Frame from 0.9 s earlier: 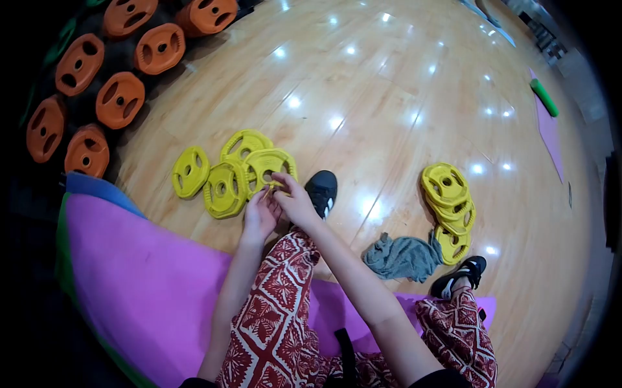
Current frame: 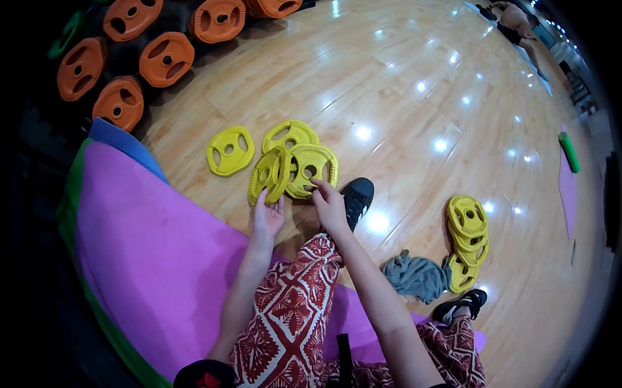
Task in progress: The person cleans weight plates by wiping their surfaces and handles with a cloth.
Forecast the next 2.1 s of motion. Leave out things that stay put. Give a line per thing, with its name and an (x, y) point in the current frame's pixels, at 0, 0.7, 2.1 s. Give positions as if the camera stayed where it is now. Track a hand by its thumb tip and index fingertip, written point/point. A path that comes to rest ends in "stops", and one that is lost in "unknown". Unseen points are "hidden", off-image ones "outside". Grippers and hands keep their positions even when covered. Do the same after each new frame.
yellow weight plate: (269, 175) (418, 205) (401, 249)
gray cleaning cloth: (415, 277) (426, 284) (441, 274)
left hand: (264, 189)/(271, 187) (410, 206)/(406, 203) (376, 241)/(370, 244)
right hand: (314, 192)/(312, 182) (399, 271)/(410, 265) (450, 240)/(454, 236)

